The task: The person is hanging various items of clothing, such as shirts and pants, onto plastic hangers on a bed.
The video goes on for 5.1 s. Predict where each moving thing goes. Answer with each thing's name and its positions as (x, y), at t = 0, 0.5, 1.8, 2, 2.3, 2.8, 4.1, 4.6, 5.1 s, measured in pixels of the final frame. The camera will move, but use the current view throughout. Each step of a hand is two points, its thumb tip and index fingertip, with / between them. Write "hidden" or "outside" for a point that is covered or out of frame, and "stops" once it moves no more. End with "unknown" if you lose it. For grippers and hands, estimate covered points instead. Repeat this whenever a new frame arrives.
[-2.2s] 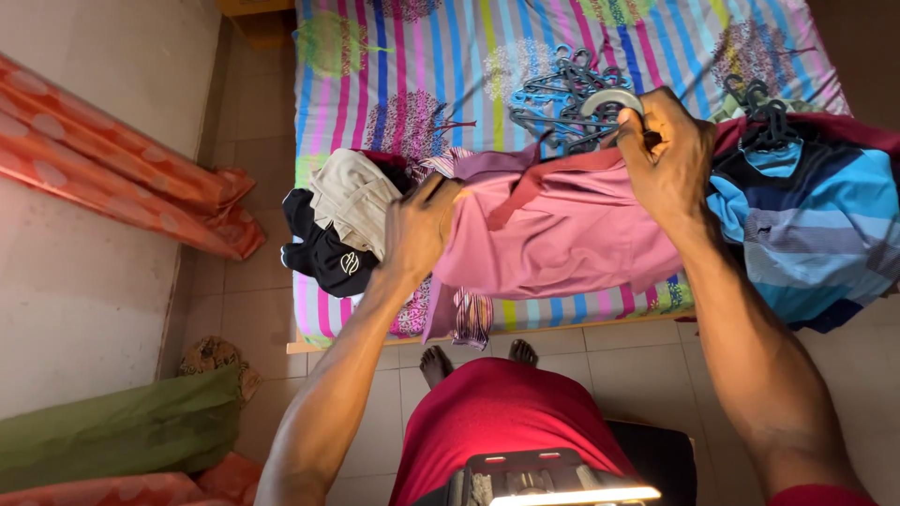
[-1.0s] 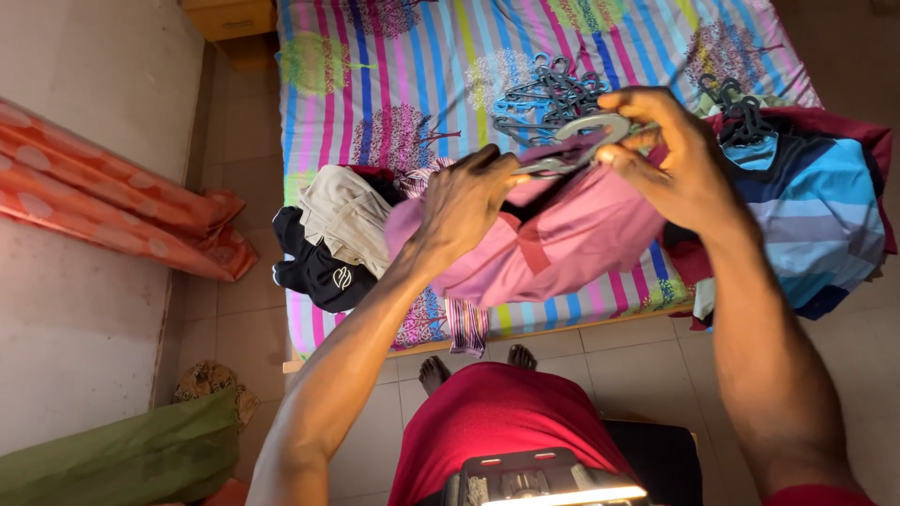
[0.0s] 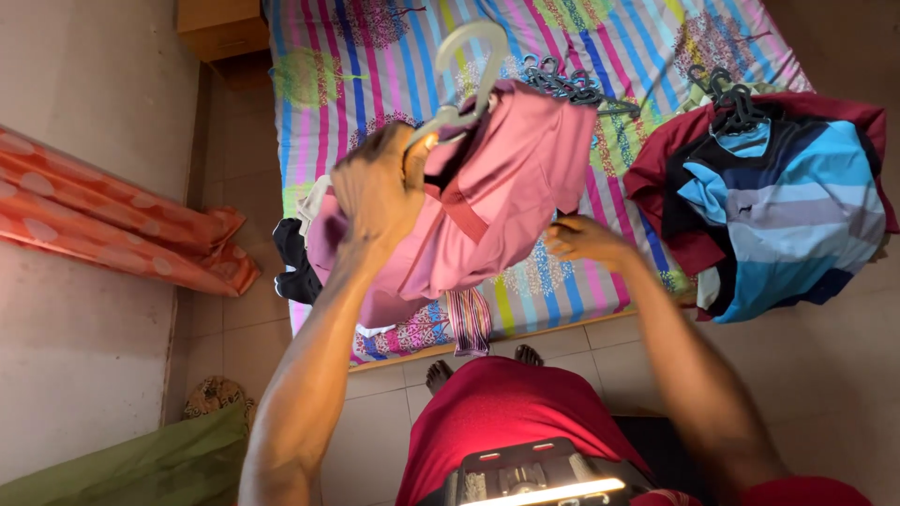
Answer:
pink shirt with dark red trim: (471, 211) (454, 201) (473, 246) (468, 255) (463, 253) (466, 222) (524, 238) (518, 221) (509, 204)
grey plastic hanger: (464, 112) (434, 102) (487, 189) (484, 196) (474, 188) (469, 146) (522, 128) (551, 119) (585, 99)
left hand: (430, 137)/(409, 145) (407, 118)/(375, 135) (437, 193)/(418, 193) (440, 202)/(422, 199) (439, 204)/(424, 202) (422, 174)/(413, 162) (492, 200)/(488, 193) (404, 145)/(363, 116) (349, 106)/(346, 67)
right hand: (554, 229)/(549, 231) (576, 176)/(583, 187) (500, 181)/(507, 170) (507, 197)/(499, 189) (529, 124)/(517, 113) (527, 166)/(514, 113) (517, 150)/(533, 147) (563, 129)/(564, 121) (607, 117)/(603, 113)

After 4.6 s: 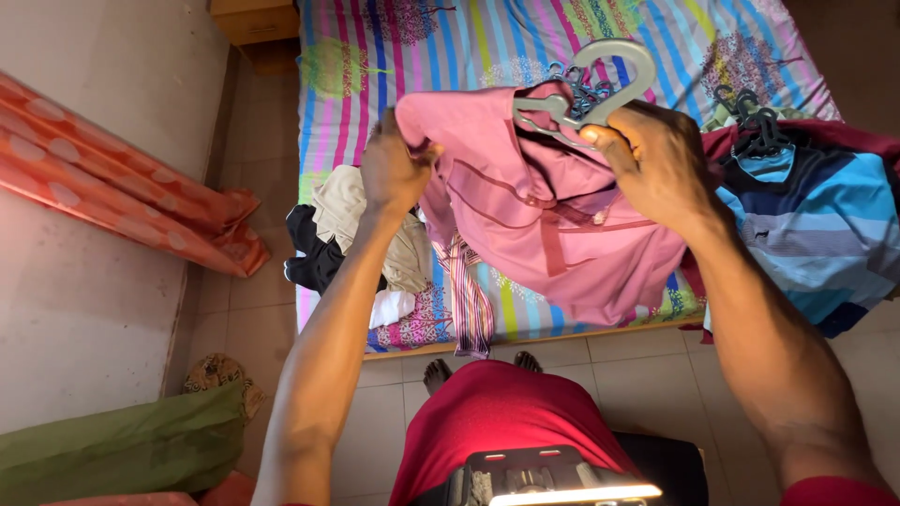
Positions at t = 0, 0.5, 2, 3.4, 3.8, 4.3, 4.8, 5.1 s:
pink shirt with dark red trim: (541, 225) (533, 207) (490, 193) (471, 174) (485, 160) (468, 174) (460, 169) (465, 153)
grey plastic hanger: (584, 124) (618, 106) (480, 93) (407, 29) (479, 37) (419, 31) (430, 29) (438, 28)
left hand: (431, 143)/(394, 111) (383, 100)/(383, 61) (438, 102)/(404, 113) (371, 42)/(345, 62) (433, 39)/(402, 46) (393, 64)/(363, 45) (362, 33)/(339, 30) (369, 29)/(340, 24)
right hand: (594, 135)/(596, 127) (640, 125)/(636, 121) (608, 202)/(610, 204) (621, 240)/(618, 245) (478, 272)/(502, 250) (489, 257)/(502, 247) (551, 337)/(550, 331) (514, 308)/(524, 300)

